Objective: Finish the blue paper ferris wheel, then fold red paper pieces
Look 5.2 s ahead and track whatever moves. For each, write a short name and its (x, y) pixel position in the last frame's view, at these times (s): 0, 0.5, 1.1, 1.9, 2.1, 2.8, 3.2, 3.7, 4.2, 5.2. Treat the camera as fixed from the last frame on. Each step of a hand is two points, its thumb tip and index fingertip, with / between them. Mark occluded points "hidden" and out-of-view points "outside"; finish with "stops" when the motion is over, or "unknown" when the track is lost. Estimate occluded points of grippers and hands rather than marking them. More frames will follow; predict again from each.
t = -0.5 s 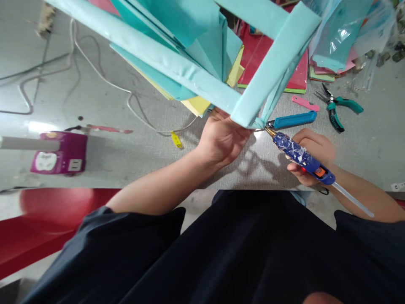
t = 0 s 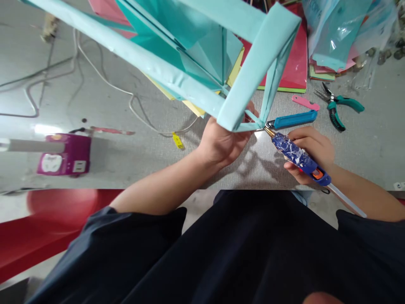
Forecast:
light blue paper ferris wheel: (193, 51) (195, 47) (192, 47) (200, 43) (198, 42) (188, 49) (189, 49) (188, 50) (187, 48) (170, 39)
left hand: (250, 91)/(244, 109) (253, 91)/(245, 111) (254, 97)/(244, 112) (251, 114)/(241, 110) (252, 113)/(244, 109) (252, 108)/(248, 118) (252, 109)/(246, 115) (252, 108)/(249, 116) (247, 110)/(244, 120) (239, 93)/(236, 103)
right hand: (278, 168)/(288, 158) (277, 162)/(297, 163) (278, 160)/(298, 163) (279, 164)/(294, 161) (280, 167)/(286, 157) (281, 166)/(288, 159) (282, 166)/(292, 161) (277, 164)/(293, 162) (281, 166)/(287, 159) (286, 166)/(290, 158)

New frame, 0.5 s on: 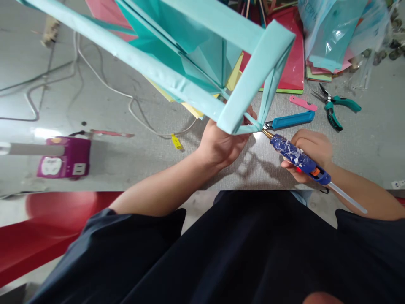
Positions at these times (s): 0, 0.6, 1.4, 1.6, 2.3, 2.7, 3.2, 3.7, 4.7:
light blue paper ferris wheel: (193, 51) (190, 51) (197, 47) (196, 46) (185, 53) (186, 53) (186, 54) (185, 52) (168, 43)
left hand: (250, 93)/(243, 112) (251, 98)/(241, 113) (248, 115)/(238, 111) (249, 114)/(242, 110) (249, 110)/(246, 119) (249, 110)/(244, 116) (249, 109)/(246, 117) (244, 112)/(242, 121) (236, 94)/(233, 105)
right hand: (275, 162)/(295, 163) (276, 160)/(296, 163) (277, 164)/(292, 161) (278, 167)/(284, 157) (279, 166)/(286, 159) (280, 166)/(290, 161) (276, 164)/(291, 162) (279, 166)/(285, 159) (284, 166)/(288, 158)

